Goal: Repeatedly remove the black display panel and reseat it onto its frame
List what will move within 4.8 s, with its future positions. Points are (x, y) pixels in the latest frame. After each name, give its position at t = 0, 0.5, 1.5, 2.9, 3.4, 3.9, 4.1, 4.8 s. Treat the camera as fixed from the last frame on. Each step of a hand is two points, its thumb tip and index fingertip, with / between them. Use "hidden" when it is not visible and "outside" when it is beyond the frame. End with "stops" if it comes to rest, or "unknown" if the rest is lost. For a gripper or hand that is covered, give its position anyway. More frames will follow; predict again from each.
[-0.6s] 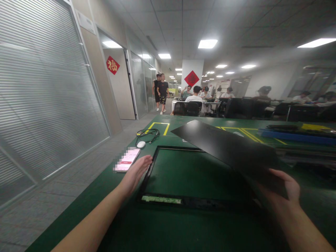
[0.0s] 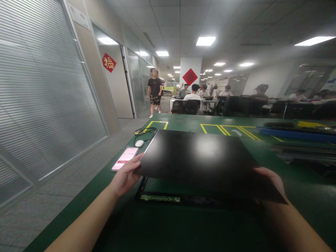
black display panel: (200, 158) (184, 160) (189, 162) (190, 163) stops
left hand: (141, 162)/(148, 154) (136, 159)/(142, 151) (148, 164)/(151, 155) (150, 167)/(153, 158) (151, 168)/(153, 160) (152, 170)/(153, 162) (152, 171)/(153, 162) (154, 169)/(154, 159)
right hand: (252, 170)/(253, 169) (235, 172)/(232, 167) (243, 174)/(244, 172) (243, 174)/(241, 176) stops

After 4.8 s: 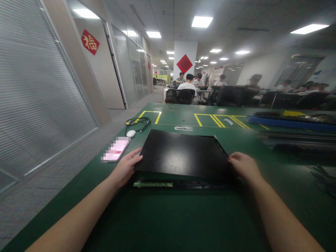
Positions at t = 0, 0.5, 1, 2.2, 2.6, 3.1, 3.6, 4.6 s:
left hand: (146, 157)/(146, 149) (145, 158)/(147, 147) (145, 158)/(146, 148) (147, 165)/(146, 156) (145, 162)/(146, 157) (142, 159)/(146, 157) (146, 163)/(146, 158) (149, 170)/(148, 158)

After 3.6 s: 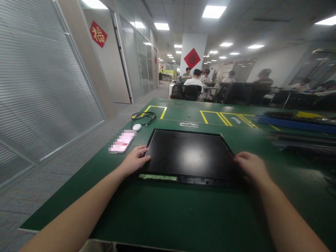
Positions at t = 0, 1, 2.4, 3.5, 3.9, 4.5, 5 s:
left hand: (152, 157)/(151, 151) (154, 163)/(153, 151) (149, 171)/(153, 170) (149, 172)/(152, 151) (150, 172)/(152, 151) (151, 168)/(152, 151) (147, 157)/(149, 152)
right hand: (237, 159)/(235, 160) (237, 159)/(235, 160) (237, 159)/(235, 160) (231, 178)/(227, 150) (232, 178)/(227, 151) (231, 178)/(226, 153) (230, 160)/(228, 155)

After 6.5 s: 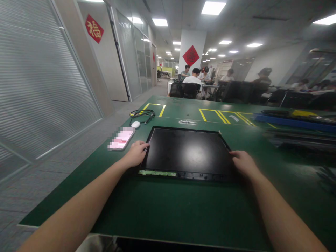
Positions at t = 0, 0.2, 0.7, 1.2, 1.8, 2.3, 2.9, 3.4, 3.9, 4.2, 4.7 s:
black display panel: (188, 150) (188, 150) (189, 149) (189, 147) (186, 146) (185, 147) (184, 145) (184, 145) (184, 146) (184, 145) (186, 140)
left hand: (143, 152)/(149, 145) (144, 152)/(150, 145) (144, 151)/(147, 145) (145, 146)/(148, 140) (146, 145)/(146, 137) (147, 150)/(145, 139) (141, 148)/(148, 137) (149, 146)/(149, 137) (149, 145)/(149, 136) (149, 145)/(150, 135) (148, 144)/(149, 130)
right hand: (234, 158)/(228, 154) (233, 158)/(228, 154) (234, 157)/(229, 154) (232, 157)/(228, 152) (231, 156)/(227, 152) (230, 157)/(226, 151) (230, 157)/(226, 151) (230, 157)/(225, 151) (230, 157)/(226, 151) (230, 157)/(225, 151) (229, 149)/(227, 151)

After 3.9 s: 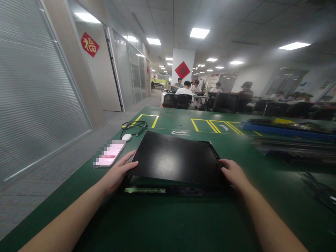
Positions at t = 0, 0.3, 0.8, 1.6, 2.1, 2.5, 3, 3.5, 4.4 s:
black display panel: (176, 159) (176, 158) (178, 153) hidden hidden (245, 150) (247, 151) (244, 151) (237, 151)
left hand: (139, 161)/(140, 150) (140, 160)/(141, 150) (138, 161)/(140, 144) (134, 152)/(140, 152) (143, 173)/(145, 162) (144, 174)/(145, 164) (143, 174)/(145, 164) (143, 174)/(144, 164) (145, 175)/(144, 164)
right hand: (223, 168)/(218, 162) (223, 167)/(218, 161) (221, 160)/(220, 161) unknown

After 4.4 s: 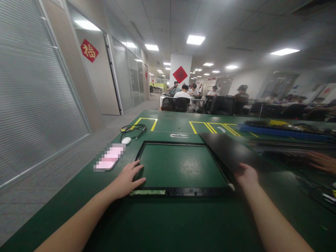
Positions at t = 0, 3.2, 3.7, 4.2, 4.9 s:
black display panel: (235, 152) (192, 150) (180, 157) (176, 157) (166, 155)
left hand: (145, 178)/(144, 167) (130, 154)/(140, 154) (130, 159)/(133, 152) (126, 159)/(129, 149) (125, 156)/(128, 146)
right hand: (238, 165)/(241, 162) (236, 158)/(237, 157) unknown

